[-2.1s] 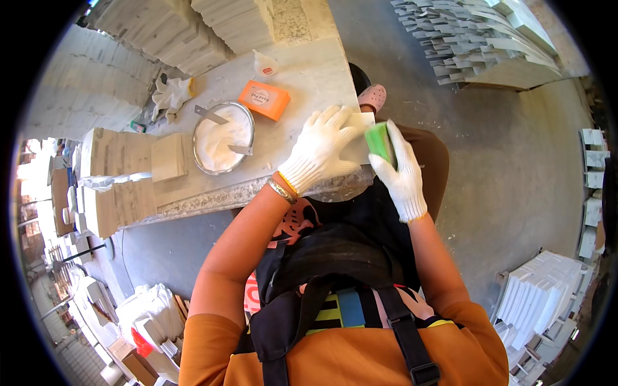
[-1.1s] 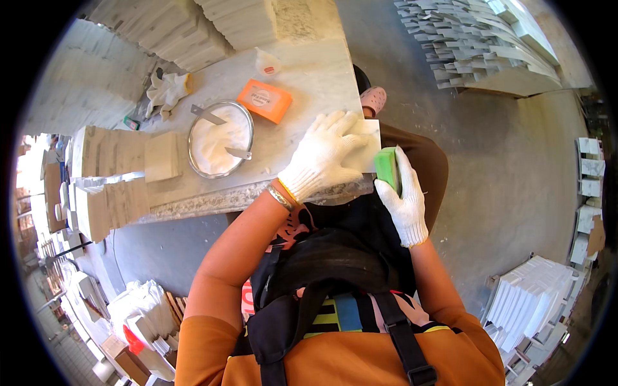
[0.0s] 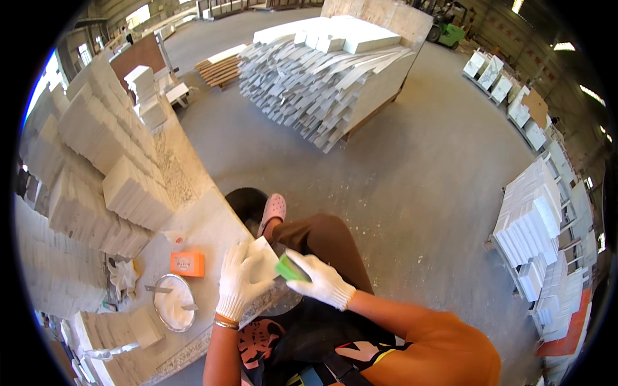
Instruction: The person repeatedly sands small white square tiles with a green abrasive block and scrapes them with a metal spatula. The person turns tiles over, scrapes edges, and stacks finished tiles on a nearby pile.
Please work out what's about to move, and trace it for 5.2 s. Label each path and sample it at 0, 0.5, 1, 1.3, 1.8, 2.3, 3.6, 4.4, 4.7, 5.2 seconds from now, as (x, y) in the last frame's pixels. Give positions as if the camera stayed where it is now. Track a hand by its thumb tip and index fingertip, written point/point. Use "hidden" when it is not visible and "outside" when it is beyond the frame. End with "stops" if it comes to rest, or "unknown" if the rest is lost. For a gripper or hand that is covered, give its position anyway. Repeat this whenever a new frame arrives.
green abrasive block: (292, 270) (285, 238) (302, 238) (295, 240) (273, 237) (266, 229) (290, 255) (253, 217) (222, 203) (195, 218)
left hand: (269, 284)/(259, 257) (265, 269)/(251, 246) (268, 268)/(255, 245) (268, 276)/(251, 246) (270, 275)/(254, 246) (269, 273)/(254, 245) (270, 276)/(256, 248) (270, 273)/(256, 245) (270, 273)/(249, 242) (266, 273)/(244, 246)
right hand: (291, 283)/(289, 250) (284, 251)/(288, 221) (301, 244)/(302, 222) (293, 246)/(293, 223) (275, 245)/(274, 222) (268, 237)/(268, 214) (288, 263)/(287, 235) (254, 226)/(254, 200) (221, 213)/(223, 187) (261, 231)/(260, 211)

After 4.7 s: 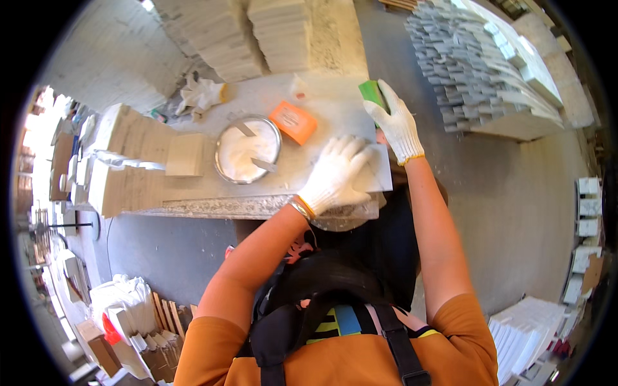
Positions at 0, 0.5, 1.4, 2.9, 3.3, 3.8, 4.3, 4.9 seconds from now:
white square marble tile: (370, 169) (363, 166) (346, 175) outside outside outside outside hidden
green abrasive block: (373, 96) (334, 89) stops
left hand: (364, 191)/(372, 149) (362, 188)/(366, 149) (317, 217)/(295, 170) (269, 224)/(260, 203) (264, 226)/(257, 207) (256, 228)/(252, 209) (249, 225)/(241, 206) (204, 174)/(174, 164)
right hand: (367, 104)/(379, 85) (390, 149)/(398, 132) (371, 178)/(363, 163) outside outside outside outside (338, 138)/(340, 130)

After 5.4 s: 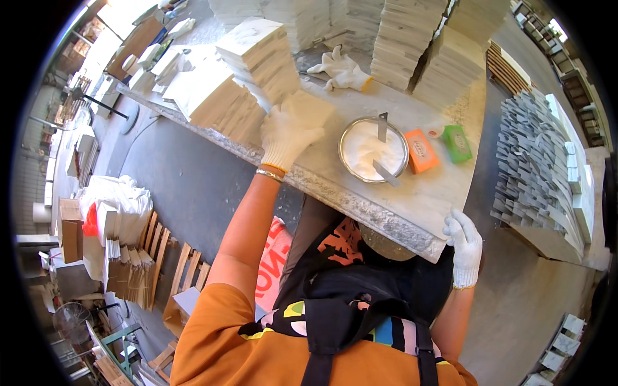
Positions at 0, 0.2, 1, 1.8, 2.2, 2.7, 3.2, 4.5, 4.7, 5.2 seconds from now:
white square marble tile: (309, 114) (302, 110) (400, 225) (397, 234) (400, 239) (400, 246) (376, 210) (347, 184) stops
flat metal spatula: (385, 173) (385, 173) (385, 173) (385, 173) (385, 173) (385, 173) (385, 173) (389, 158) stops
left hand: (322, 131)/(293, 105) (322, 128)/(293, 98) (388, 223)/(390, 198) (387, 228)/(390, 219) (390, 231)/(394, 223) (394, 237)/(395, 229) (365, 211)/(368, 194) (335, 174)/(342, 166) stops
right hand: (455, 221)/(454, 210) (456, 227)/(454, 217) (412, 228)/(405, 211) (440, 219)/(447, 205) (450, 230)/(439, 221) (428, 232)/(416, 228) (410, 211)/(403, 204) (410, 165)/(406, 161) (411, 167)/(407, 162) (411, 173)/(408, 166)

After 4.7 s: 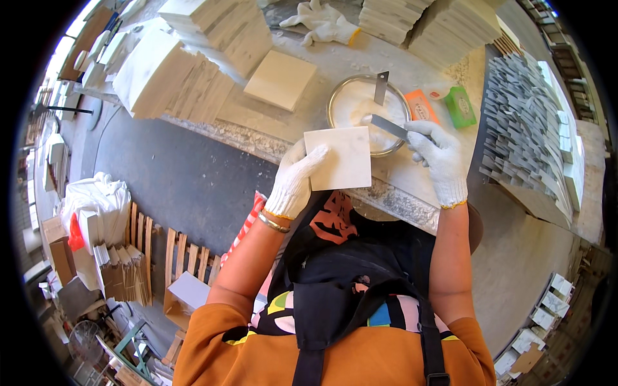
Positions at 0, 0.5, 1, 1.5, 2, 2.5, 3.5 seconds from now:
flat metal spatula: (390, 127) (390, 134) (392, 132) (385, 125) (390, 128) (390, 130) (389, 140)
right hand: (413, 135)/(407, 128) (414, 144)/(409, 134) (419, 144)/(415, 132) (407, 133)/(401, 124) (414, 141)/(410, 131) (414, 144)/(411, 132) (415, 151)/(410, 139)

